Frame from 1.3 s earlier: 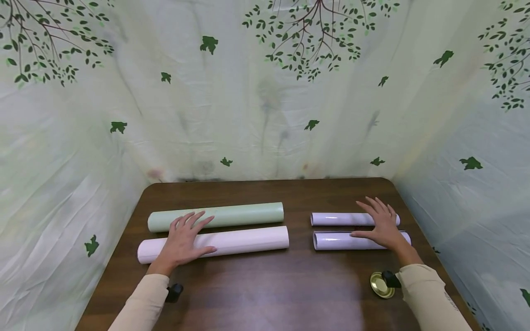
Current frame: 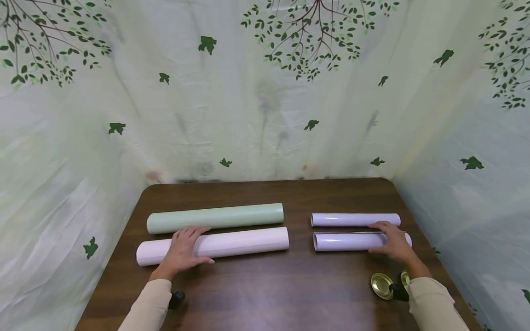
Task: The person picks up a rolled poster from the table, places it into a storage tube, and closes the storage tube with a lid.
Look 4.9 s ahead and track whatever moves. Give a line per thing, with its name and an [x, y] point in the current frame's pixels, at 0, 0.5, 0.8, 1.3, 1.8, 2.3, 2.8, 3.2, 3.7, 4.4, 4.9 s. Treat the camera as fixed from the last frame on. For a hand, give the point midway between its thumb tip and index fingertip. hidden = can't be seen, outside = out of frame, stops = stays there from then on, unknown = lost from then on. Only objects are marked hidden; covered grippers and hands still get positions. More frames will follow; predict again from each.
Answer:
pale pink storage tube: [214, 246] [215, 244] [215, 244] [215, 243] [215, 244] [214, 244] [217, 244] [217, 245] [213, 244] [207, 236] [206, 231]
rolled lavender-white poster: [362, 242] [362, 240] [361, 240] [362, 240] [362, 239] [362, 236] [365, 232] [366, 228] [364, 225] [358, 221] [354, 219]
left hand: [204, 244] [206, 246] [206, 245] [207, 243] [208, 244] [208, 244] [211, 245] [209, 245] [205, 244] [200, 237] [199, 231]
right hand: [361, 238] [359, 240] [358, 241] [356, 242] [356, 240] [359, 236] [360, 233] [361, 229] [359, 225] [355, 220] [351, 219]

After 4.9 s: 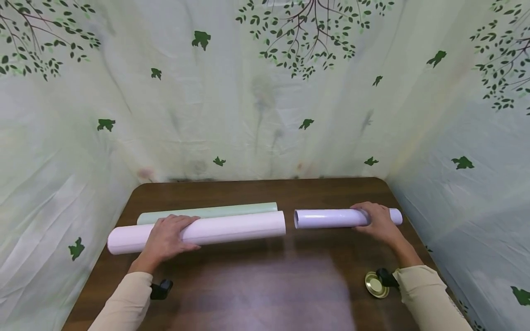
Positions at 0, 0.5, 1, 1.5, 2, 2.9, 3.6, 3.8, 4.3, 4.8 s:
rolled lavender-white poster: [349, 218] [345, 217] [345, 216] [341, 216] [339, 216] [333, 217] [324, 217] [321, 217] [313, 217] [308, 217]
right hand: [346, 218] [343, 218] [341, 217] [339, 216] [337, 216] [330, 218] [320, 217] [318, 217] [312, 217] [306, 217]

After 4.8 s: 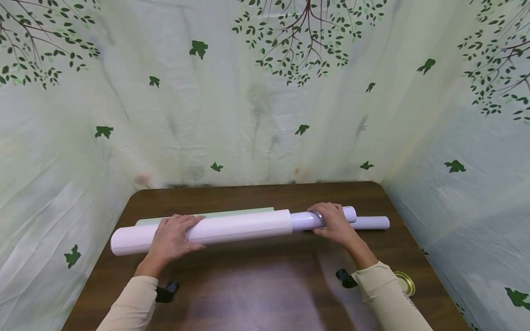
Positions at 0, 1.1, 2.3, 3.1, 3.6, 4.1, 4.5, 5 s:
right hand: [303, 221] [291, 222] [287, 224] [303, 216] [324, 212] [327, 218] [325, 218] [322, 222]

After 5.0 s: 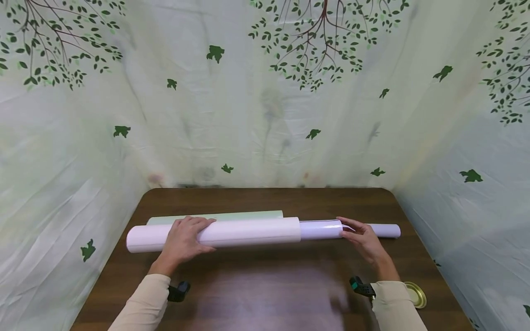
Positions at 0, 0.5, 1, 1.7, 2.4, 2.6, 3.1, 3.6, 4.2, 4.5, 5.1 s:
right hand: [332, 226] [328, 225] [320, 227] [311, 227] [305, 228] [304, 228] [300, 228] [299, 228] [299, 229] [305, 228] [329, 228]

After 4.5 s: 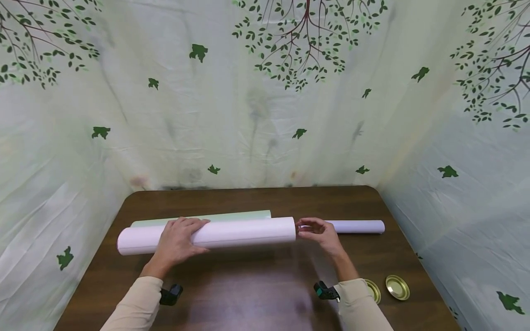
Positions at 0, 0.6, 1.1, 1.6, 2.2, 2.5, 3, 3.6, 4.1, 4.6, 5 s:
round gold metal lid: [397, 288] [397, 288] [397, 288] [397, 288] [397, 288] [397, 288] [397, 288] [398, 286] [396, 281] [389, 273] [386, 266]
right hand: [293, 227] [316, 226] [337, 234] [362, 243] [381, 260] [382, 267] [378, 276] [383, 280] [381, 277] [374, 270] [371, 264]

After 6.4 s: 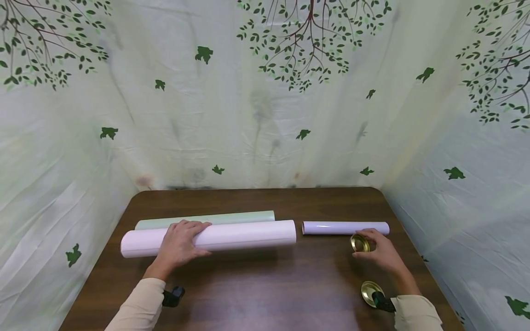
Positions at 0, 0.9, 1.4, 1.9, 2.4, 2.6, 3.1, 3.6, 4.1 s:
round gold metal lid: [360, 244] [340, 229] [325, 223] [311, 221] [303, 223] stops
right hand: [346, 243] [327, 229] [313, 222] [301, 220] [295, 222] [294, 223] stops

